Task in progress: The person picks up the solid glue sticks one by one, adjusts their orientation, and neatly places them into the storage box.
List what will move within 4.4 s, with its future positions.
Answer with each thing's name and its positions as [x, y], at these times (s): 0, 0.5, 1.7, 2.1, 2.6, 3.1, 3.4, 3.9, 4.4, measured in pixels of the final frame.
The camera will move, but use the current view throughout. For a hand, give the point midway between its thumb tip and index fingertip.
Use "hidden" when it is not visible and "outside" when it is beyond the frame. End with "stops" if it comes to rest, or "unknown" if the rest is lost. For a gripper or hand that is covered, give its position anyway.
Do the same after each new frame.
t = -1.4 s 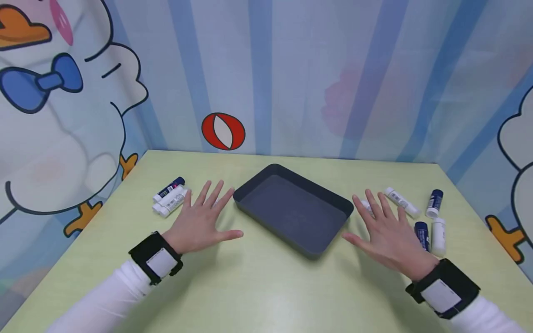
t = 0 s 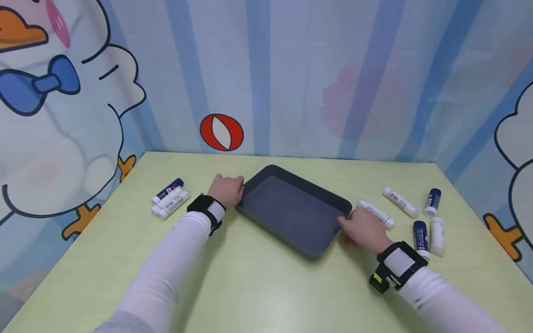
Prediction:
dark gray storage tray: [292, 212] [291, 214] [296, 223] stops
left hand: [242, 186] [238, 196] [237, 231] stops
right hand: [337, 222] [340, 218] [339, 208] [340, 208] [344, 198] [365, 185] [359, 193] [358, 205] [360, 207]

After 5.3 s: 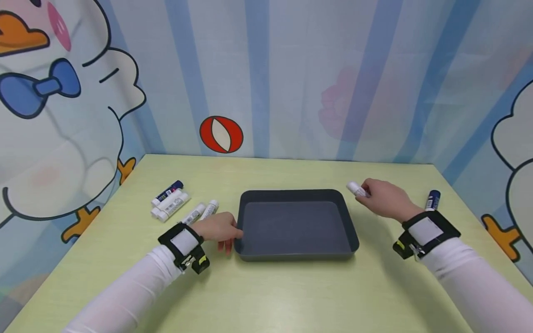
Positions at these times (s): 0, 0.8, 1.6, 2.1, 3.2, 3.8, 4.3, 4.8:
white glue stick: [364, 196] [289, 217] [260, 225] [252, 226] [246, 227] stops
right hand: [351, 195] [286, 213] [259, 218] [252, 219] [274, 210] [350, 191] [406, 219] [408, 233]

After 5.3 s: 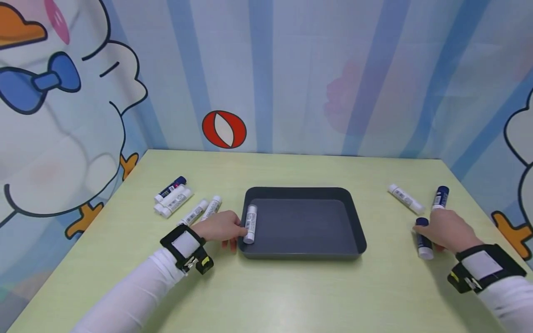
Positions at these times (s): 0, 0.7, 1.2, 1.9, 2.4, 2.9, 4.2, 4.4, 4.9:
dark blue glue stick: [424, 239] [420, 236] [402, 206] [350, 194] [312, 193] [283, 213] [264, 224] stops
right hand: [410, 230] [404, 227] [385, 201] [339, 184] [305, 186] [280, 206] [262, 214] [261, 215] [270, 205]

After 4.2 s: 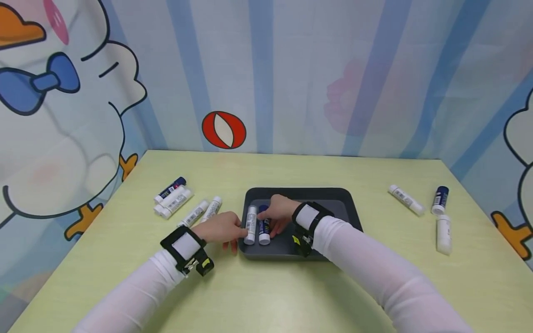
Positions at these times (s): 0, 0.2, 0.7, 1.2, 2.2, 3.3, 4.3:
white glue stick: [444, 235] [444, 235] [444, 235] [444, 235] [444, 235] [427, 221] [317, 191]
left hand: [245, 231] [244, 231] [245, 232] [244, 232] [243, 232] [243, 233] [267, 191]
right hand: [262, 215] [261, 216] [270, 206] [323, 198] [434, 218] [410, 207] [326, 180]

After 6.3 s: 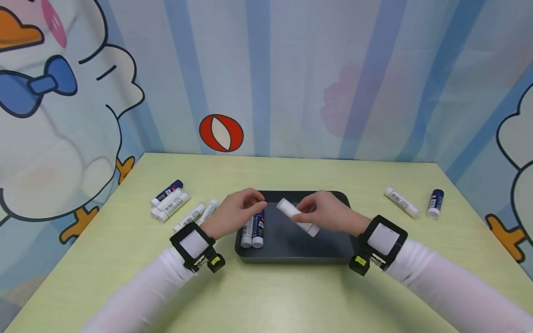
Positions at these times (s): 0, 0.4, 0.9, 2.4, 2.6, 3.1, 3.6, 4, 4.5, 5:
white glue stick: [298, 217] [306, 208] [295, 217] [269, 228] stops
left hand: [265, 202] [241, 209] [242, 220] stops
right hand: [291, 214] [299, 203] [291, 210] [267, 219] [271, 216] [308, 188] [374, 170] [390, 185] [395, 200] [394, 205]

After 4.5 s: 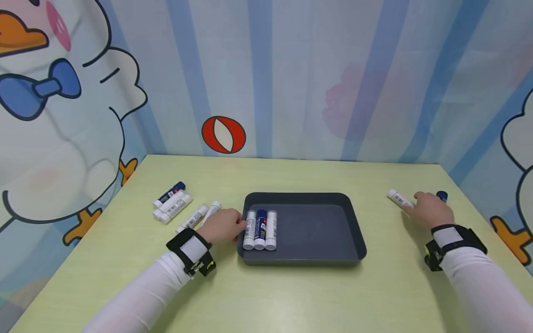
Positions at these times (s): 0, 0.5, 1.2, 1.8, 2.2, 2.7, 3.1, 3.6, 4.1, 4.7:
white glue stick: [405, 203] [403, 204] [372, 190] [316, 212] [302, 219] [298, 211] [296, 200] [299, 200] [305, 203] [289, 229]
left hand: [244, 223] [244, 223] [245, 213] [274, 207] [284, 219] [282, 217] [285, 209] [286, 210] [246, 207] [243, 221]
right hand: [398, 202] [397, 207] [365, 195] [318, 210] [304, 216] [304, 200] [306, 190] [301, 191] [304, 193] [286, 216]

